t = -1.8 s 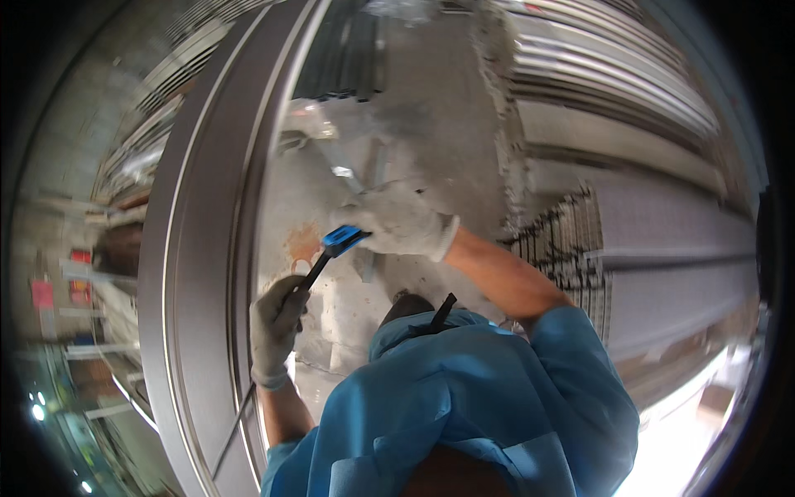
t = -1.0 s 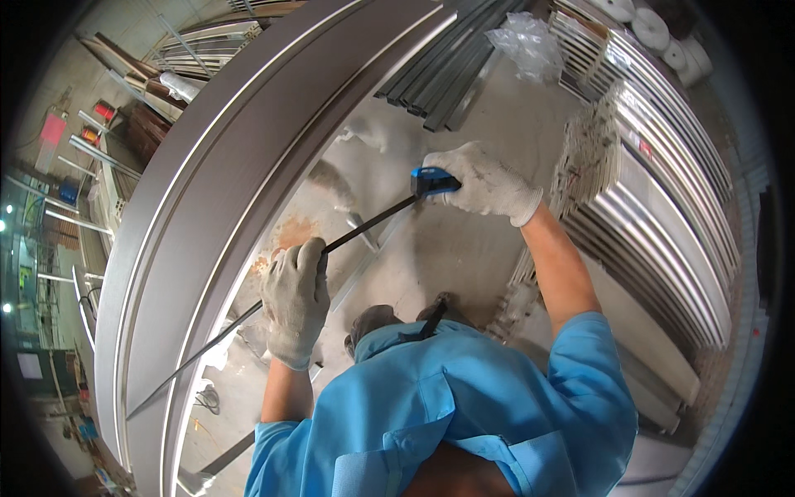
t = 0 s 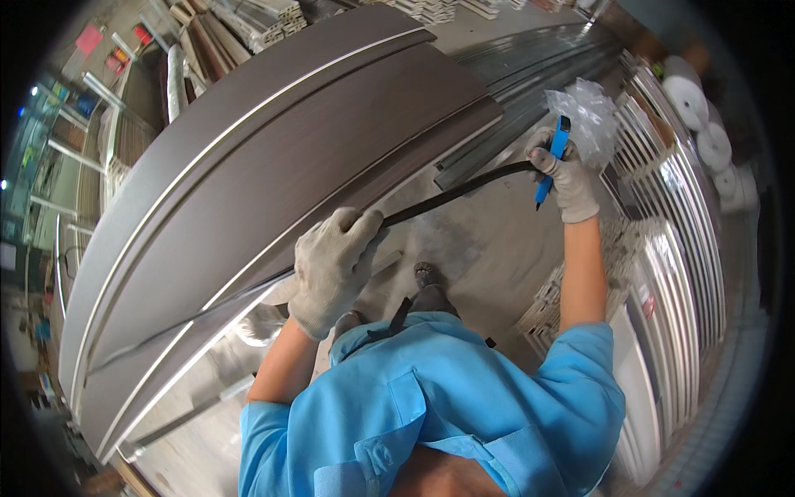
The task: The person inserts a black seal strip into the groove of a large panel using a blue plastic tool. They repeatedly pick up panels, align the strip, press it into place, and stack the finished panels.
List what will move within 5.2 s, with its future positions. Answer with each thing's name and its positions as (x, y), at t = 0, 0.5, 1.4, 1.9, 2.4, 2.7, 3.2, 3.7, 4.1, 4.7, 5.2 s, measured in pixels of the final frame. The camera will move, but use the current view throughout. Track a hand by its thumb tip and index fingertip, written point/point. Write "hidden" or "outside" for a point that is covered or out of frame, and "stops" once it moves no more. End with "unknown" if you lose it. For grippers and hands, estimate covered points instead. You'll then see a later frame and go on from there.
blue plastic hand tool: (554, 159) (515, 108) (498, 113) (498, 111) (494, 110) (495, 110) (501, 112) (536, 143) (516, 124) (490, 113) (371, 188)
black rubber seal strip: (410, 212) (420, 157) (450, 121) (470, 105) (476, 106) (400, 153) (370, 177) (370, 177) (319, 211) (320, 223) (330, 217)
left hand: (379, 233)/(377, 219) (404, 165)/(403, 159) (446, 125)/(452, 94) (461, 115)/(470, 92) (477, 109)/(470, 95) (382, 170)/(377, 147) (344, 210)/(340, 202) (347, 202)/(344, 193) (301, 228)/(298, 221) (312, 256)/(294, 251) (320, 248)/(306, 242)
right hand: (531, 159)/(532, 153) (491, 96)/(494, 106) (483, 89)/(482, 102) (483, 87)/(483, 102) (481, 84)/(481, 99) (479, 86)/(480, 102) (488, 89)/(486, 96) (543, 115)/(526, 111) (513, 127)/(520, 120) (490, 116)/(499, 119) (370, 202)/(388, 184)

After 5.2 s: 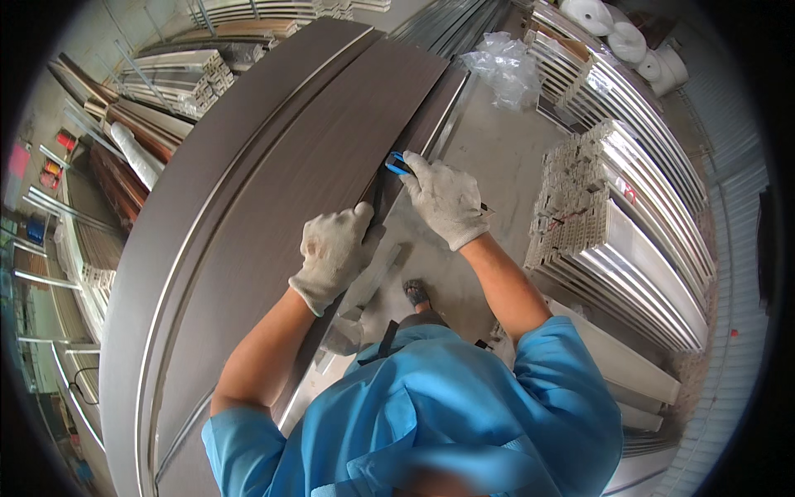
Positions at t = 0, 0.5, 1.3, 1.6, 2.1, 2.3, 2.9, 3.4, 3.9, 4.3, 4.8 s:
blue plastic hand tool: (399, 164) (450, 78) (409, 145) (410, 141) (402, 154) (331, 271) (427, 154) (383, 193) (297, 353) (298, 348) (300, 346)
black rubber seal strip: (376, 199) (363, 209) (328, 270) (269, 389) (273, 387) (273, 385) (275, 385) (279, 387) (275, 381) (238, 452) (227, 491)
left hand: (378, 230)/(361, 230) (366, 242)/(349, 240) (324, 291)/(315, 285) (260, 420)/(254, 415) (277, 420)/(261, 423) (281, 413)/(264, 414) (280, 413)/(266, 411) (284, 417)/(270, 417) (282, 402)/(274, 400) (231, 472)/(229, 465) outside
right hand: (403, 175)/(410, 157) (454, 81)/(458, 82) (412, 151)/(421, 146) (413, 149)/(424, 142) (403, 160)/(416, 154) (333, 284)/(348, 266) (424, 165)/(436, 148) (384, 203)/(397, 191) (304, 369)/(309, 348) (304, 360)/(301, 338) (303, 357)/(305, 337)

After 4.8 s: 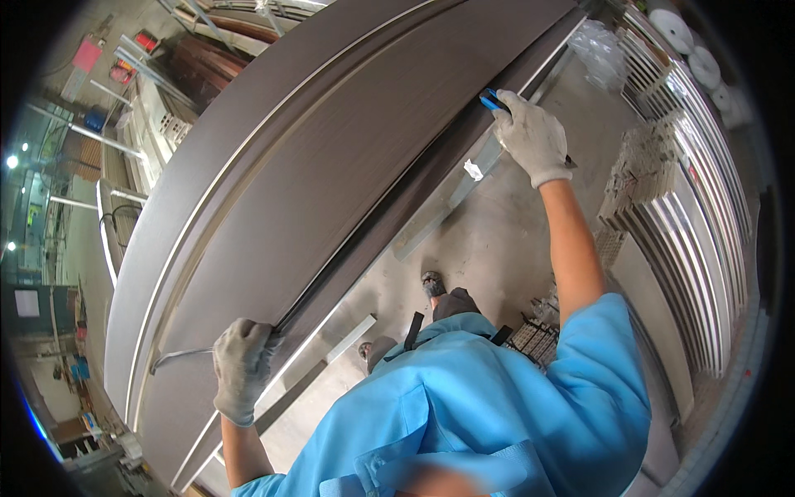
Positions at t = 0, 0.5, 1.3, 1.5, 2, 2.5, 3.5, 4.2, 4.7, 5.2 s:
blue plastic hand tool: (494, 102) (431, 177) (337, 280) (337, 280) (294, 329) (245, 384) (262, 370) (212, 442) (215, 441) (209, 445)
black rubber seal strip: (301, 304) (313, 299) (235, 360) (223, 404) (233, 399) (197, 378) (203, 439) (197, 442) (183, 459) (190, 466)
left hand: (277, 338)/(269, 337) (313, 330)/(296, 327) (207, 395)/(207, 388) (208, 424)/(206, 418) (230, 413)/(222, 412) (176, 391)/(179, 389) (200, 454)/(193, 454) (200, 448)/(192, 435) (179, 466)/(176, 462) (192, 474)/(186, 470)
right hand: (497, 110)/(501, 97) (429, 187)/(446, 179) (343, 297)/(345, 267) (342, 296)/(346, 266) (297, 341)/(311, 333) (254, 395)/(263, 393) (265, 379)/(277, 374) (215, 449)/(218, 442) (217, 448)/(218, 438) (211, 450)/(219, 449)

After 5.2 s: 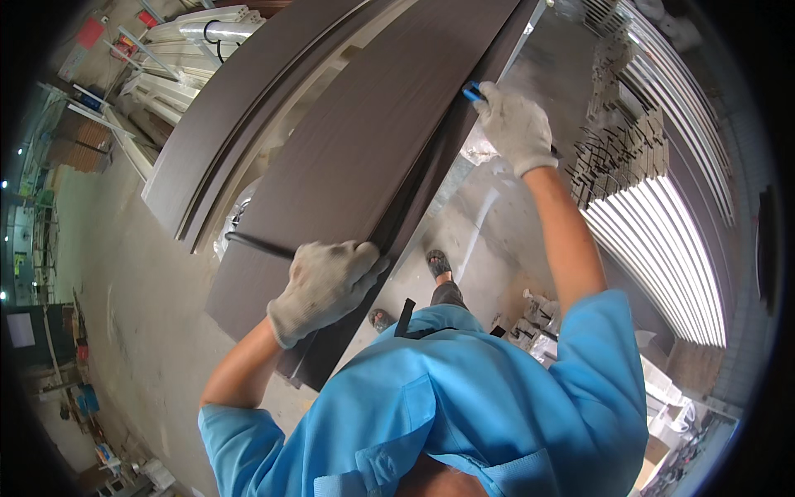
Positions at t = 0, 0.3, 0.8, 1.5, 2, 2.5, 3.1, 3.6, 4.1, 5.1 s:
blue plastic hand tool: (475, 93) (421, 188) (427, 184) (432, 180) (345, 334) (417, 253) (340, 345) (345, 416) (317, 400) (347, 383)
black rubber seal strip: (385, 232) (397, 225) (299, 352) (316, 352) (322, 350) (318, 353) (315, 352) (294, 369) (308, 369) (299, 363)
left hand: (383, 264)/(359, 272) (404, 254)/(376, 255) (292, 376)/(288, 367) (306, 366)/(305, 359) (314, 363)/(322, 352) (309, 366)/(302, 334) (312, 363)/(315, 337) (289, 405)/(292, 358) (303, 403)/(295, 365) (289, 387)/(296, 380)
right hand: (478, 103)/(487, 100) (430, 198)/(442, 185) (430, 194)/(437, 171) (433, 190)/(442, 172) (348, 353)/(360, 333) (413, 267)/(430, 245) (340, 369)/(353, 351) (328, 412)/(340, 389) (341, 415)/(337, 395) (350, 401)/(362, 393)

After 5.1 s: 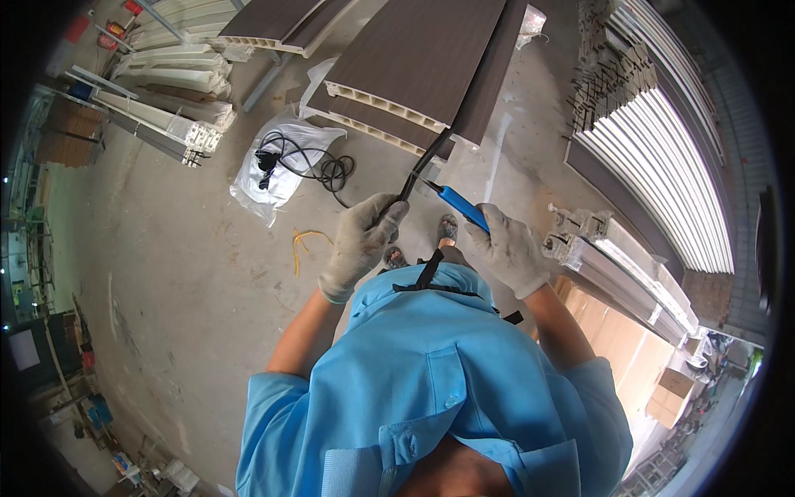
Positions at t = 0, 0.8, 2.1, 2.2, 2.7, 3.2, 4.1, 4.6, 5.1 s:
blue plastic hand tool: (462, 206) (548, 200) (603, 153) (601, 139) (599, 87) (661, 82) stops
black rubber seal strip: (415, 174) (245, 102) outside hidden hidden hidden hidden hidden hidden
long dark brown panel: (429, 43) (429, 43) (429, 43) (429, 43) (429, 43) (429, 43) (429, 43) outside outside
left hand: (403, 208)/(404, 210) (249, 107)/(247, 95) unknown
right hand: (468, 229)/(480, 214) (545, 212)/(544, 225) (595, 164)/(595, 171) (595, 151)/(594, 157) (594, 98)/(596, 99) (658, 88)/(662, 94) (615, 26)/(616, 29) outside outside

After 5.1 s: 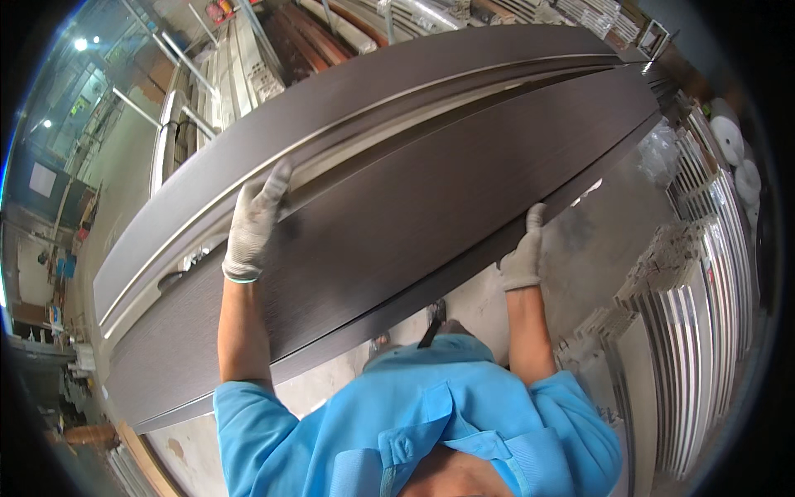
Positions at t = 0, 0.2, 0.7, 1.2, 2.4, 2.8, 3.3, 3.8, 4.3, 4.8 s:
long dark brown panel: (391, 224) (409, 251) (391, 248) (440, 286) outside outside outside outside outside outside
left hand: (285, 168)/(288, 203) (316, 178)/(316, 173) (308, 260)/(292, 235) (292, 348)/(278, 305) (279, 479)/(266, 457) (269, 480)/(268, 458) (292, 495)/(288, 475) outside outside outside
right hand: (543, 200)/(520, 191) (551, 206)/(532, 202) (549, 211)/(533, 204) (551, 239)/(529, 216) outside/(469, 482) outside outside outside outside outside

